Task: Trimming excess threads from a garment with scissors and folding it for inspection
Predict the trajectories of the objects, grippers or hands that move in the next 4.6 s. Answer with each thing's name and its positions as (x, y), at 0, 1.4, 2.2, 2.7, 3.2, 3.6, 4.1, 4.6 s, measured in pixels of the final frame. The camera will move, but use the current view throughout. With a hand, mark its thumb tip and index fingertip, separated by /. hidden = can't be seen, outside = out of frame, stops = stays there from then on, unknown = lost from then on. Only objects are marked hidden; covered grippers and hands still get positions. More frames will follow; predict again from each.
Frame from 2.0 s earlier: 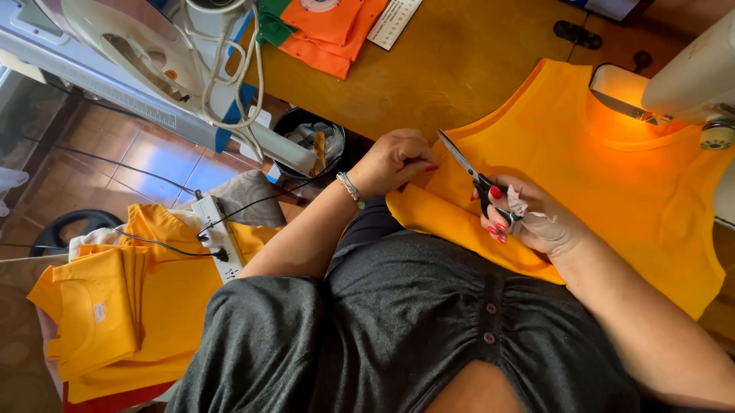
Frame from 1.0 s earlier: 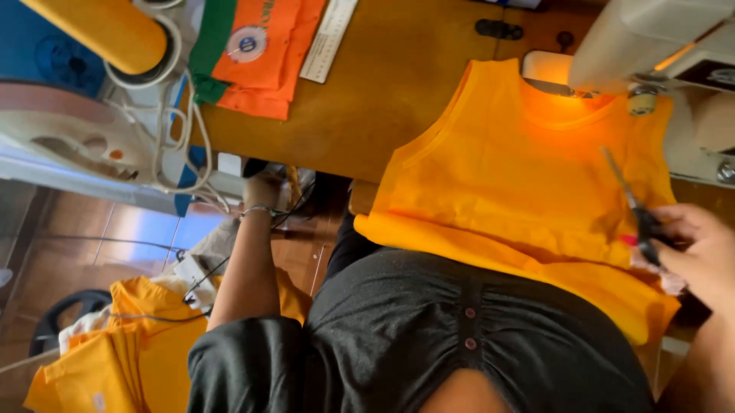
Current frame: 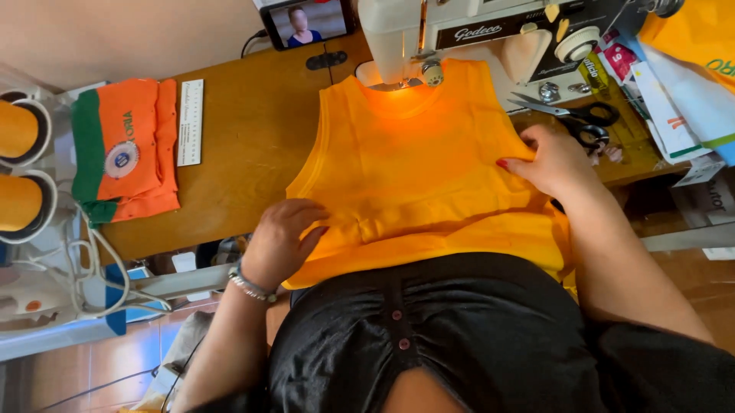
yellow sleeveless shirt: (423, 184) (408, 257) (390, 261) (360, 276) (405, 252) (404, 256) stops
left hand: (325, 229)/(327, 216) (406, 266)/(405, 231) (335, 265)/(316, 254) (265, 265)/(250, 225) (410, 250)/(394, 221) (398, 250)/(392, 243) (395, 248)/(392, 246) (394, 241)/(386, 240)
right hand: (504, 166)/(523, 142) (421, 277)/(405, 270) (461, 220)/(464, 216) (409, 248)/(407, 249) (412, 238)/(411, 237) (411, 243)/(413, 248) (411, 244)/(414, 241) (405, 235)/(407, 229)

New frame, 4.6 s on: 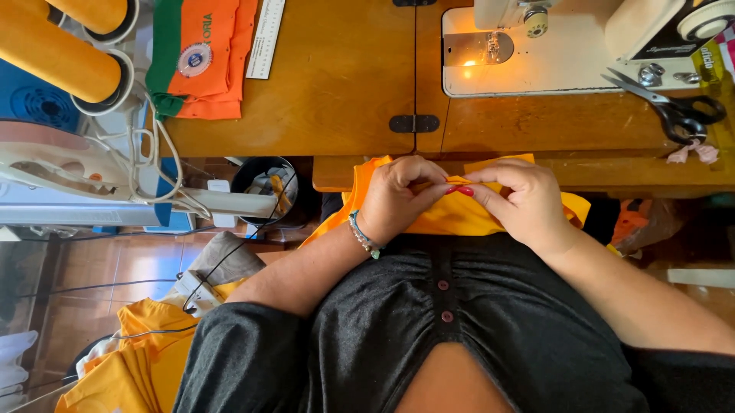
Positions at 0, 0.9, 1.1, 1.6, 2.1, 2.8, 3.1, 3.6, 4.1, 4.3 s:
yellow sleeveless shirt: (457, 209) (457, 208) (456, 210) (423, 166) (520, 177) (467, 188) (468, 184) stops
left hand: (452, 187)/(445, 184) (455, 190)/(452, 168) (461, 197)/(461, 183) (411, 88)/(399, 87) (428, 158)/(423, 155) (443, 167)/(441, 167) (451, 162)/(451, 159) (449, 152)/(447, 155) (456, 146)/(451, 147) (460, 151)/(457, 154)
right hand: (464, 185)/(468, 178) (467, 185)/(469, 181) (464, 190)/(463, 186) (527, 144)/(532, 132) (671, 128)/(658, 115) (492, 165)/(513, 143) (477, 155)/(482, 144) (480, 151)/(487, 149) stops

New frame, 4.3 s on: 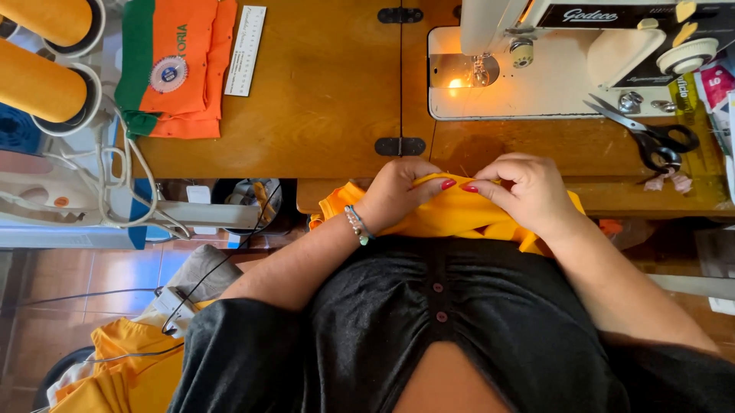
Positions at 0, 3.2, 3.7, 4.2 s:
yellow sleeveless shirt: (454, 211) (481, 210) (448, 211) (448, 210)
left hand: (449, 182)/(446, 183) (441, 185)/(434, 195) (441, 186)/(440, 187) (438, 178)/(441, 181)
right hand: (470, 184)/(475, 182) outside (466, 184)/(466, 180) (470, 187)/(467, 184)

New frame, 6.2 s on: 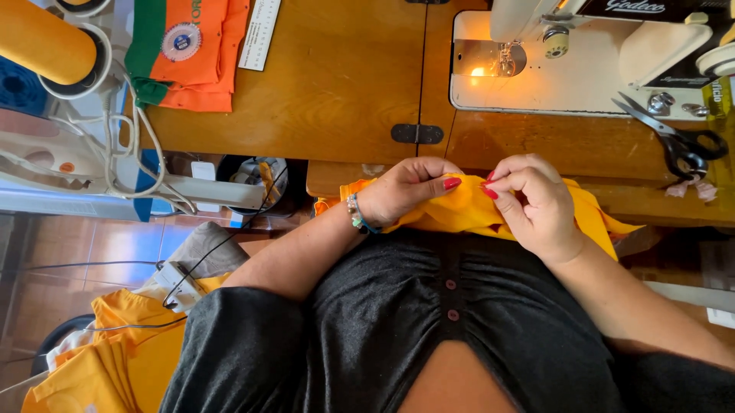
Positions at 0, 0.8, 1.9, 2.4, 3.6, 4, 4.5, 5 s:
yellow sleeveless shirt: (465, 206) (466, 210) (461, 215) (463, 215) (467, 218) (466, 223) (467, 230) (470, 238)
left hand: (456, 176)/(465, 178) (458, 183)/(460, 184) (453, 189)/(458, 190) (462, 197)/(469, 186) (466, 190)/(474, 187) (468, 197)/(475, 200) (467, 213)/(477, 207) (465, 227)/(474, 218)
right hand: (487, 186)/(492, 188) (476, 191)/(477, 195) (479, 204)/(483, 201) (484, 194)/(485, 194) (495, 201)/(497, 200) (491, 228)/(492, 203) (486, 245)/(494, 225) (489, 255)/(498, 244)

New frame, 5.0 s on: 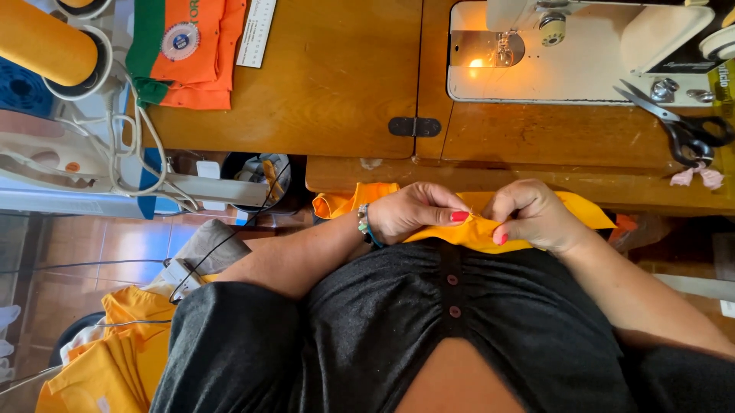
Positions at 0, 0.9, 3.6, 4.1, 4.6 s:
yellow sleeveless shirt: (469, 229) (469, 225) (440, 230) (347, 212) (510, 142)
left hand: (464, 219)/(472, 210) (458, 202)/(465, 202) unknown
right hand: (487, 245)/(496, 235) (487, 218)/(493, 213) (615, 206)/outside (590, 222)/(462, 147) unknown

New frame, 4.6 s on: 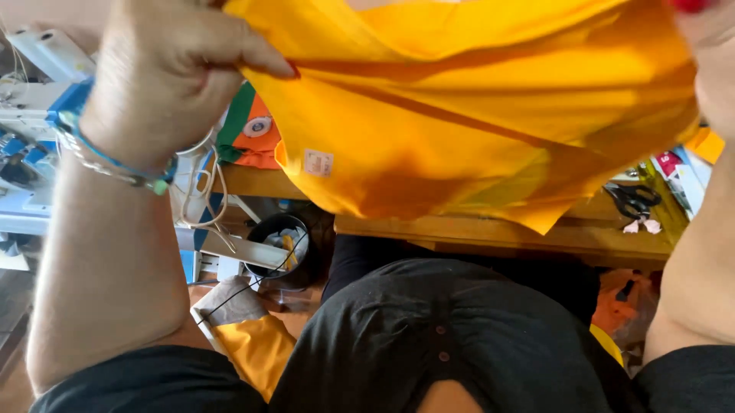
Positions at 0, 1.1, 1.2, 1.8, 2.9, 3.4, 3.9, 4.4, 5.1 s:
yellow sleeveless shirt: (471, 115) (458, 190) (456, 190) (450, 190) (456, 190) (458, 192) (457, 193) (459, 194) (463, 210)
left hand: (223, 60)/(287, 75) (463, 218)/(460, 213) (461, 217)/(459, 213) (450, 213)/(451, 202) (453, 212)/(456, 203) (454, 210)/(458, 204) (460, 216)/(456, 208) (451, 197)/(451, 194) (432, 185)/(423, 192)

